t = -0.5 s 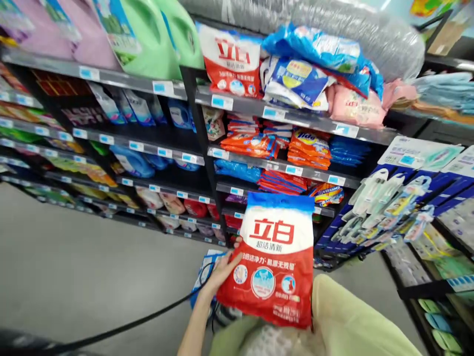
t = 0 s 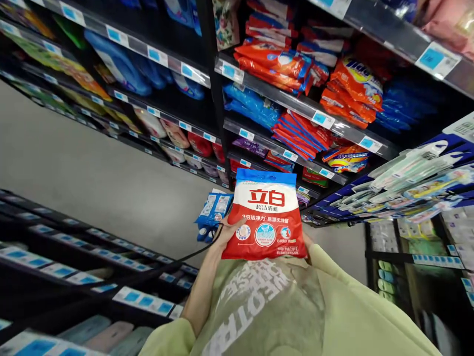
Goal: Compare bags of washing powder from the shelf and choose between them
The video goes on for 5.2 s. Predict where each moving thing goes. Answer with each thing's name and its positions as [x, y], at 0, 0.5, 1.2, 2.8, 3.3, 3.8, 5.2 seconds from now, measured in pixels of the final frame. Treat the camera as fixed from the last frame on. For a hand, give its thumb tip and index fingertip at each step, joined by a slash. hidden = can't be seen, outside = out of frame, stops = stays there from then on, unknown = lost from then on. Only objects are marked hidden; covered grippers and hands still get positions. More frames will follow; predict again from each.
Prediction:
red and white washing powder bag: [265, 216] [265, 204] [261, 216] [269, 215] [262, 209] [271, 218] [288, 223]
left hand: [247, 219]/[243, 213] [246, 215]/[241, 210] [246, 223]/[246, 228] [243, 220]/[244, 218] unknown

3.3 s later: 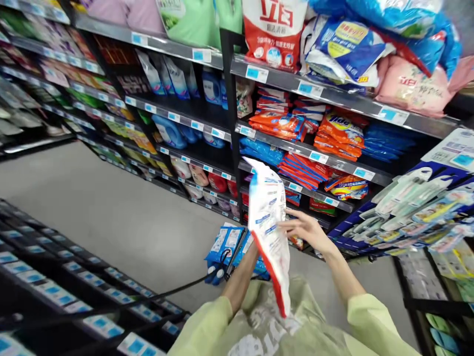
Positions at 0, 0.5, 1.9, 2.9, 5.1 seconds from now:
red and white washing powder bag: [268, 229] [278, 243] [290, 248] [289, 247] [252, 249]
right hand: [292, 230]/[288, 213] [309, 226]/[301, 224] [321, 231]/[321, 227] [317, 236]/[317, 229] unknown

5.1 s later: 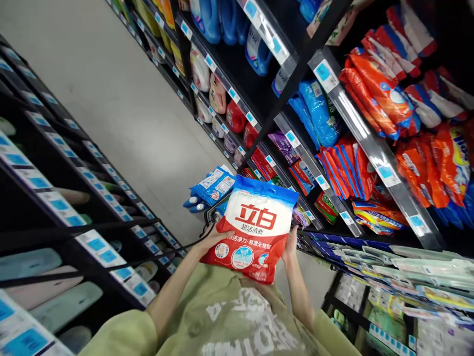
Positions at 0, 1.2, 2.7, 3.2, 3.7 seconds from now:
red and white washing powder bag: [250, 229] [264, 167] [261, 159] stops
blue and green washing powder bag: hidden [252, 195] [245, 199] [245, 199] [252, 213]
left hand: [238, 235]/[235, 221] [261, 170]/[256, 168] [233, 206]/[226, 202] [239, 207]/[235, 207] [257, 219]/[261, 214]

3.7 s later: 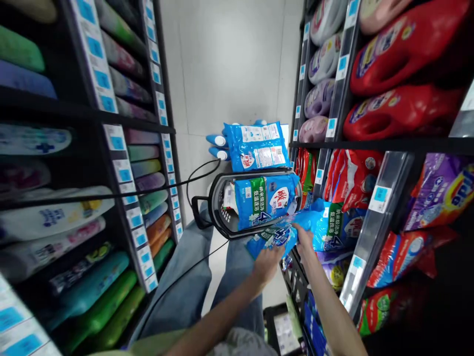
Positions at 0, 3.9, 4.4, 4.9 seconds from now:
blue and green washing powder bag: [273, 240] [269, 207] [259, 290] hidden
left hand: [273, 259]/[283, 250] [262, 191]/[252, 185] unknown
right hand: [291, 220]/[298, 221] [279, 213]/[275, 211] [281, 292]/[279, 280] unknown

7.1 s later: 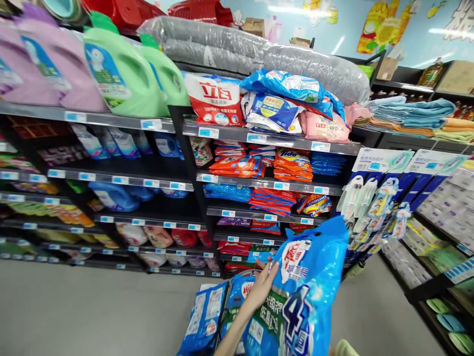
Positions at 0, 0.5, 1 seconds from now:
blue and green washing powder bag: [302, 292] [324, 301] [300, 318]
left hand: [278, 266]/[280, 260] [281, 337]/[294, 311] unknown

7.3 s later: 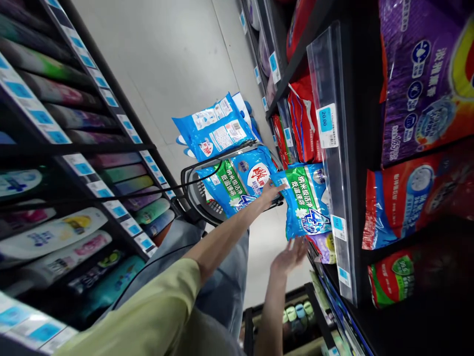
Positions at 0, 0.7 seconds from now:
blue and green washing powder bag: [305, 200] [315, 188]
left hand: [291, 183]/[281, 176] [319, 179]/[311, 177]
right hand: [294, 237]/[298, 233] [318, 211]/[319, 204]

